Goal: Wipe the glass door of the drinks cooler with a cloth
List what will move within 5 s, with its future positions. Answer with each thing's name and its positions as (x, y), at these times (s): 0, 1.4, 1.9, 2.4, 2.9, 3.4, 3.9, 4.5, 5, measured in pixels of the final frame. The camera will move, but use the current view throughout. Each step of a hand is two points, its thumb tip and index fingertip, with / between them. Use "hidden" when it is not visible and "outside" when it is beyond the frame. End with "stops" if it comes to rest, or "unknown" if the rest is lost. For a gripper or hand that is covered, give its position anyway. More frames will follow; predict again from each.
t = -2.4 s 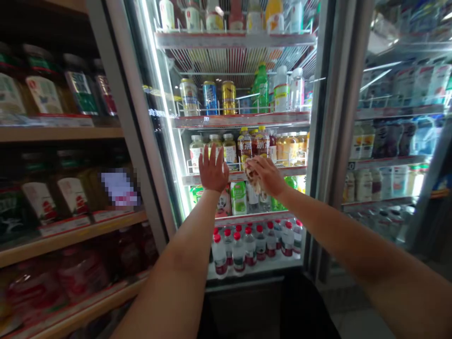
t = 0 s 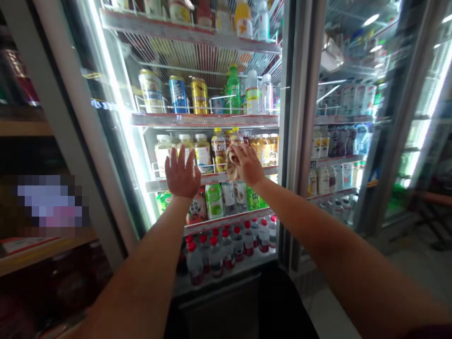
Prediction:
beige patterned cloth: (234, 161) (218, 181) (223, 179) (213, 166) (202, 153) (193, 164) (197, 177) (191, 170) (200, 160)
left hand: (198, 165)/(194, 150) (220, 182)/(228, 175) (233, 185)/(238, 173) (225, 181)/(236, 171) (207, 167)/(218, 153) (206, 174)/(217, 159) (212, 182)/(220, 168) (205, 180)/(213, 165) (211, 166)/(218, 151)
right hand: (235, 162)/(227, 152) (244, 170)/(251, 148) (240, 176)/(251, 149) (240, 177)/(251, 150) (240, 177)/(251, 150) (242, 185)/(249, 148) (241, 186)/(248, 148) (241, 185)/(250, 149) (242, 186)/(251, 152)

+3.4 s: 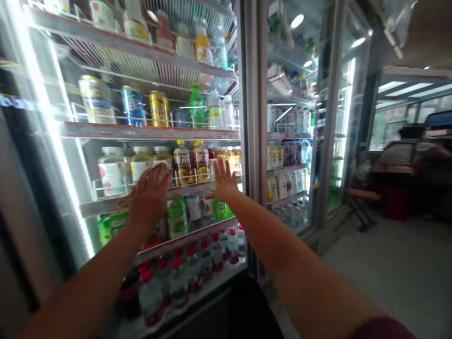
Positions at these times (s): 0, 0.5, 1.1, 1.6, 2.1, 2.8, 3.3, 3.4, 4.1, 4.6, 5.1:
beige patterned cloth: (150, 182) (155, 196) (147, 189) (159, 178) (171, 188) (147, 194) (137, 205) (157, 210) (158, 195) (161, 201) (154, 198)
left hand: (166, 191)/(178, 175) (173, 200)/(182, 184) (165, 198)/(174, 182) (173, 183)/(180, 167) (175, 192)/(186, 179) (162, 198)/(172, 183) (154, 208)/(164, 190) (159, 213)/(176, 199) (170, 197)/(169, 182) (166, 203)/(172, 191) (167, 203)/(175, 196)
right hand: (207, 199)/(214, 163) (206, 200)/(213, 163) (206, 200)/(214, 164) (207, 200)/(215, 167) (207, 200)/(214, 168) (204, 188)/(212, 163) (193, 170)/(195, 153) (194, 170)/(195, 153) (200, 171)/(197, 155) stops

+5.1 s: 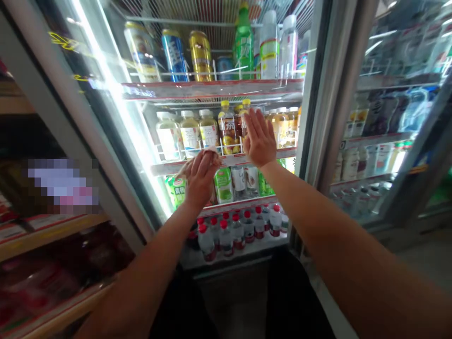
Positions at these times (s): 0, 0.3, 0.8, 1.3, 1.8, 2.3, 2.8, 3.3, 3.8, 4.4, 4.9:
beige patterned cloth: (200, 162) (203, 174) (209, 180) (216, 182) (211, 176) (206, 171) (205, 162) (204, 158) (210, 158) (207, 159) (200, 148)
left hand: (213, 168)/(220, 162) (223, 177)/(223, 164) (232, 184)/(230, 175) (225, 188)/(233, 180) (222, 182)/(230, 176) (223, 178)/(225, 170) (218, 170)/(224, 164) (218, 168)/(225, 163) (222, 168)/(230, 162) (217, 166)/(225, 157) (212, 156)/(216, 145)

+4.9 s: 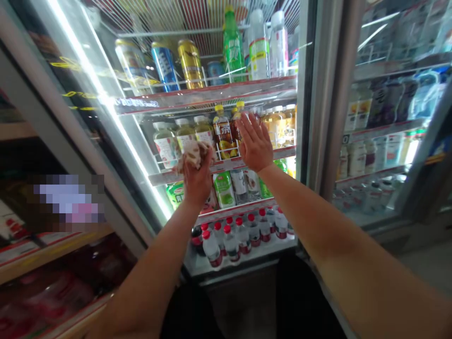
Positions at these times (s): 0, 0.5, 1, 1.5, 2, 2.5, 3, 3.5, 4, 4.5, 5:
beige patterned cloth: (194, 155) (200, 148) (197, 134) (175, 130) (167, 128) (185, 137) (186, 140) (198, 148) (196, 146) (188, 145) (185, 145)
left hand: (207, 163)/(210, 151) (211, 159)/(214, 153) (216, 153)/(216, 146) (198, 143)/(189, 128) (190, 145)/(185, 131) (198, 154)/(198, 146) (200, 157)/(200, 149) (207, 164)/(206, 161) (206, 163)/(207, 151) (202, 161)/(201, 147) (197, 161)/(197, 146)
right hand: (243, 142)/(235, 118) (243, 142)/(234, 119) (243, 143)/(235, 119) (244, 145)/(235, 120) (244, 146)/(236, 120) (244, 142)/(237, 116) (238, 127)/(234, 102) stops

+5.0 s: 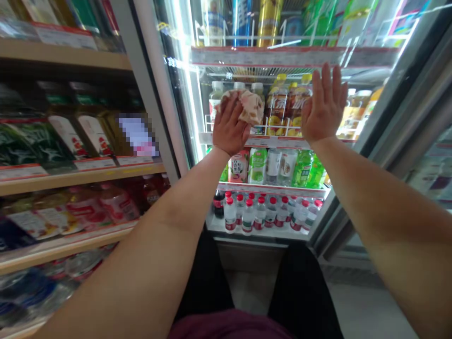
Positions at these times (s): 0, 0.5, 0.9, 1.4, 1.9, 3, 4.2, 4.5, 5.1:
beige patterned cloth: (244, 106) (247, 112) (244, 109) (242, 119) (224, 104) (242, 118) (232, 88) (236, 91) (232, 89)
left hand: (251, 126)/(253, 112) (255, 134)/(254, 128) (253, 129)/(254, 118) (253, 134)/(250, 123) (244, 118)/(235, 98) (248, 130)/(248, 121) (251, 118)/(250, 92) stops

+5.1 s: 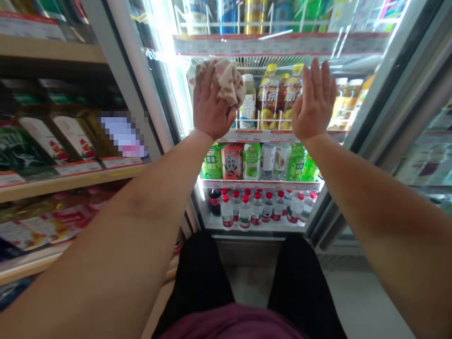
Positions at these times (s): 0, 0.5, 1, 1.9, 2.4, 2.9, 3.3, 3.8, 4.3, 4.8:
beige patterned cloth: (220, 81) (225, 87) (224, 87) (226, 90) (219, 90) (222, 94) (224, 97) (223, 95) (222, 87) (235, 110)
left hand: (242, 111)/(237, 85) (242, 111)/(233, 82) (239, 111)/(234, 87) (238, 112)/(233, 89) (230, 109)/(228, 87) (232, 111)/(230, 90) (233, 114)/(232, 93) (231, 114)/(232, 93) (232, 107)/(231, 82) (242, 126)/(244, 104)
right hand: (301, 99)/(300, 66) (300, 99)/(300, 66) (299, 98)/(303, 68) (298, 101)/(302, 70) (296, 103)/(299, 66) (296, 104)/(300, 68) (296, 104)/(300, 67) (296, 105)/(300, 70) (297, 102)/(299, 65) (292, 104)/(300, 72)

